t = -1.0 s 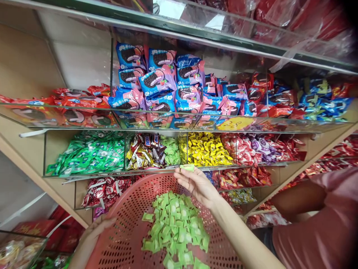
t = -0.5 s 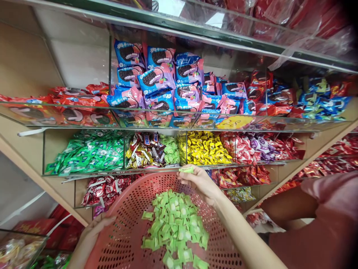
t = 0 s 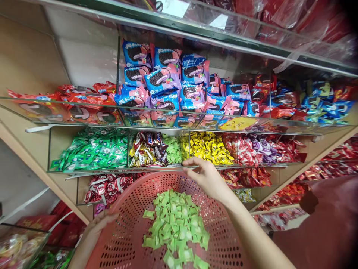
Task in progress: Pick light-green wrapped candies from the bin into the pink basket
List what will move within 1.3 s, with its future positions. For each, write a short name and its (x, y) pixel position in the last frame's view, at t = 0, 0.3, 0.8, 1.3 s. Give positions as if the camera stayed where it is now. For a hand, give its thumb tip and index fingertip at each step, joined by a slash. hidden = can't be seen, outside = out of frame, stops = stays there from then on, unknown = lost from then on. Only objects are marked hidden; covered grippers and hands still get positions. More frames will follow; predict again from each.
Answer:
pink perforated plastic basket: (166, 229) (168, 229) (168, 228) (165, 221)
left hand: (115, 217)/(113, 212) (115, 215)/(112, 212) (107, 209)/(112, 207) (104, 210)/(108, 204)
right hand: (184, 168)/(181, 166) (174, 152)/(169, 152) (173, 155)/(170, 153) (177, 170)/(182, 172)

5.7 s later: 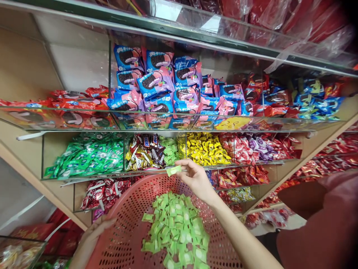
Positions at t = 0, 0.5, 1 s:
light-green wrapped candy: (174, 170) (175, 169) (183, 172)
right hand: (177, 173)/(175, 164) (179, 171)/(181, 167) (182, 172)/(190, 174)

